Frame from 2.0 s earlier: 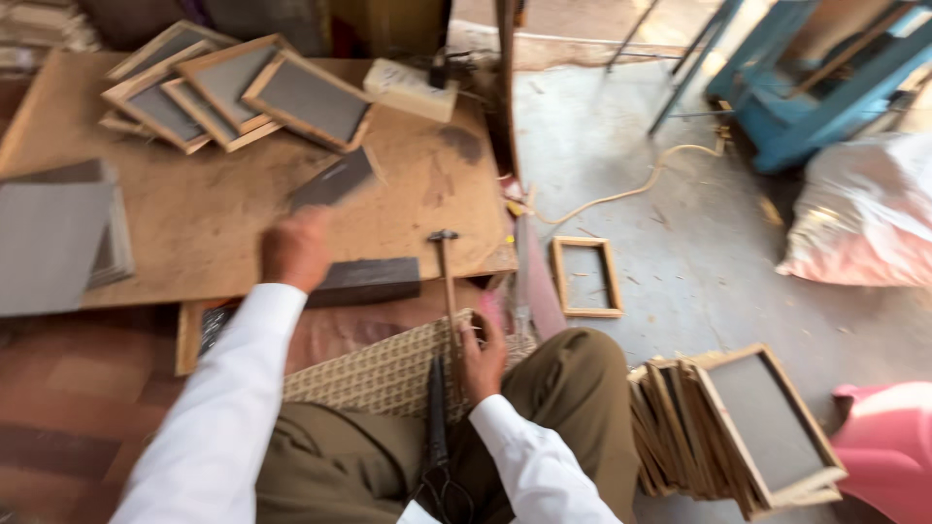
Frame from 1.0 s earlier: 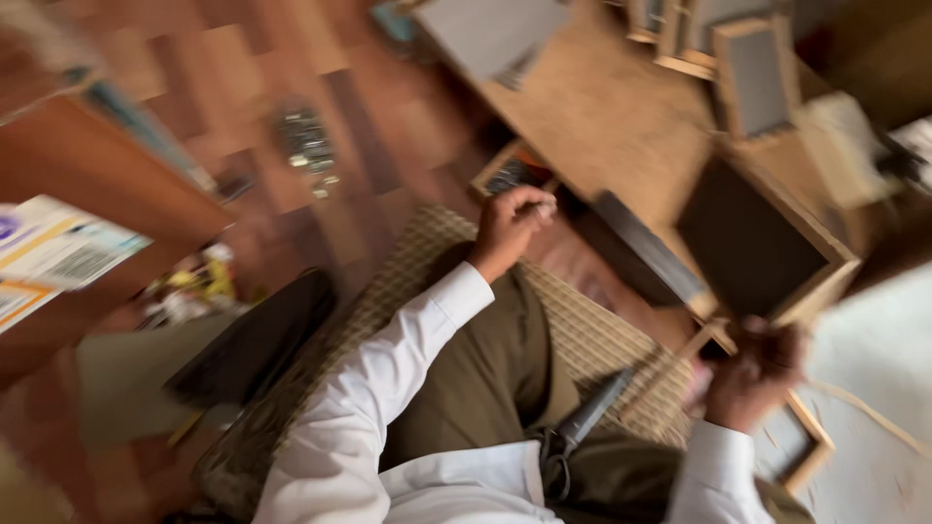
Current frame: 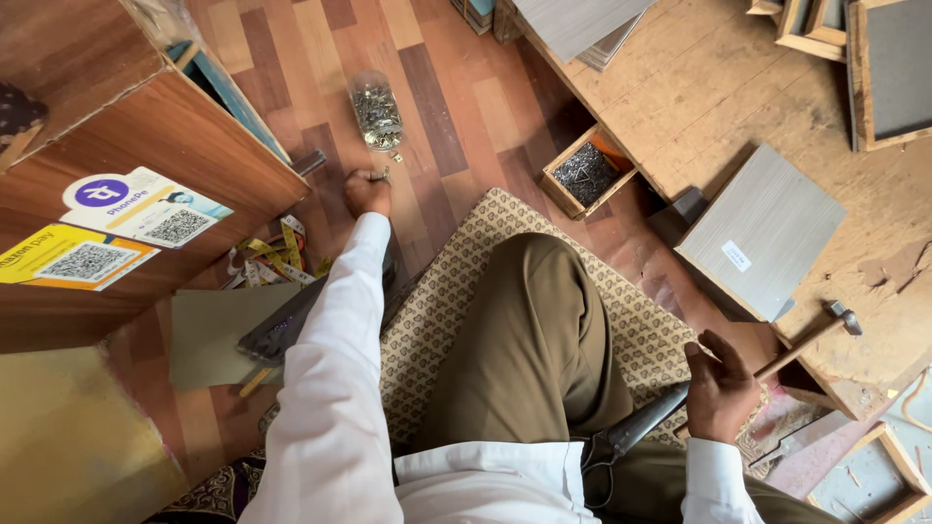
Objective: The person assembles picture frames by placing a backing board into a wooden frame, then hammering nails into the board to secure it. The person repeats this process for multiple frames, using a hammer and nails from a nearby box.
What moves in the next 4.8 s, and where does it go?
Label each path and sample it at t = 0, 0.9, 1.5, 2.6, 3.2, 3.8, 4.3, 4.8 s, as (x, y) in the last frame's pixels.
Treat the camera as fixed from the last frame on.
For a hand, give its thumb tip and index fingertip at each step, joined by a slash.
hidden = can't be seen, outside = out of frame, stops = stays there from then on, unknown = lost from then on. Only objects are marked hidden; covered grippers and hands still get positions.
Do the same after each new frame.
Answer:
wooden picture frame with grey backing board: (762, 231) (762, 231) (762, 231) (762, 231) (748, 226) (754, 243) stops
small metal frame hanger: (379, 176) hidden hidden (746, 350) (749, 328) (704, 312) stops
left hand: (384, 171)/(377, 170) (426, 158)/(433, 160) (647, 222)/(657, 207) (719, 292)/(703, 300) (684, 250)/(670, 251) (697, 300)/(700, 297) (701, 306)/(704, 307) (695, 307)/(697, 304)
right hand: (691, 348)/(706, 335) outside (763, 399)/(789, 379) (755, 357)/(749, 353) (750, 321)/(741, 324) (716, 321)/(706, 315) stops

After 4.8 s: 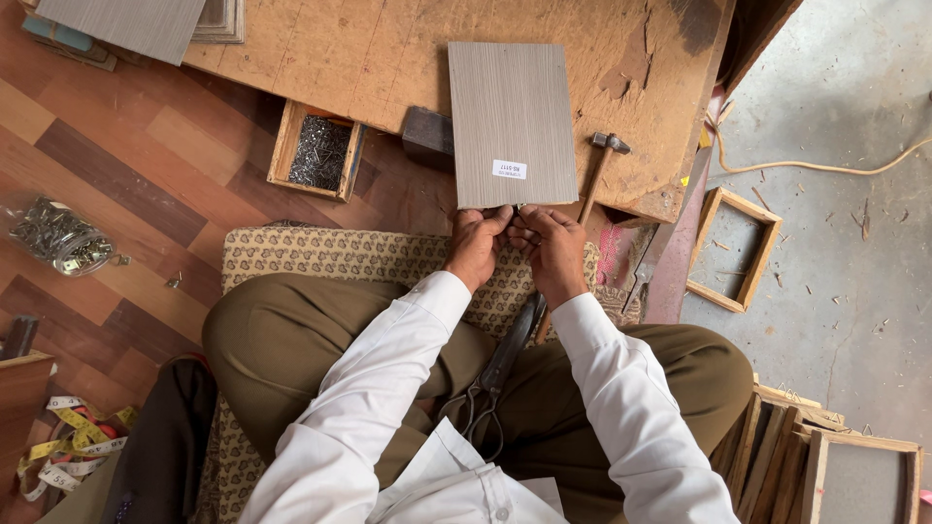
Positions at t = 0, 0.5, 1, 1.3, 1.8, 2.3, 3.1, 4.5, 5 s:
wooden picture frame with grey backing board: (511, 124) (512, 124) (513, 124) (515, 126) (512, 120) (510, 72) stops
hammer with wooden handle: (587, 207) (587, 207) (587, 207) (587, 207) (587, 207) (577, 217) (564, 221) (575, 223) (574, 222)
small metal frame hanger: (517, 210) (518, 210) (517, 211) (519, 211) (516, 205) (506, 157) stops
left hand: (508, 206)/(509, 202) (507, 208)/(513, 205) (508, 207)/(513, 202) (509, 208)/(514, 203) (503, 201)/(508, 200) (485, 157)/(483, 171) (338, 166)/(341, 158) (320, 142)/(317, 131) (338, 110)/(340, 115)
right hand: (530, 208)/(524, 209) (528, 211)/(520, 217) (526, 208)/(519, 207) (527, 209)/(520, 210) (528, 207)/(522, 207) (553, 252)/(570, 233) (544, 252)/(549, 241) (551, 243)/(553, 237) (549, 240)/(551, 235)

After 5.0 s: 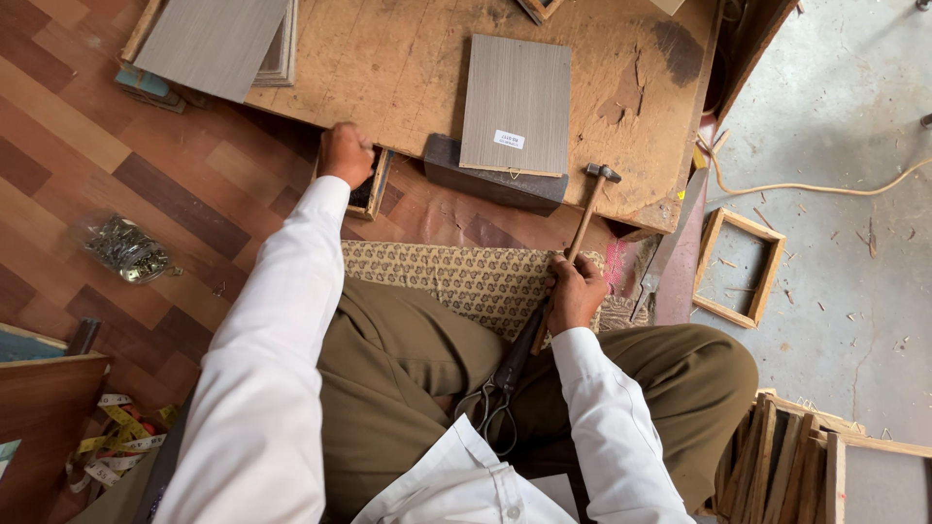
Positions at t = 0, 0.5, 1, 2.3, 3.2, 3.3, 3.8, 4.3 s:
hammer with wooden handle: (580, 236) (581, 235) (581, 239) (558, 224) (551, 221) (559, 217) (596, 197) (570, 221)
left hand: (368, 145)/(369, 149) (508, 149)/(510, 155) (511, 162)/(513, 163) (518, 167)/(519, 168) (508, 158)/(512, 151) (504, 155)/(514, 150) (505, 153)/(513, 144) (500, 161)/(514, 144)
right hand: (558, 256)/(560, 251) (558, 257)/(560, 255) (562, 287)/(550, 287) (559, 294)/(571, 281) (576, 283)/(578, 271) (577, 282)/(580, 271) (587, 287)/(592, 273) (571, 283)/(573, 282)

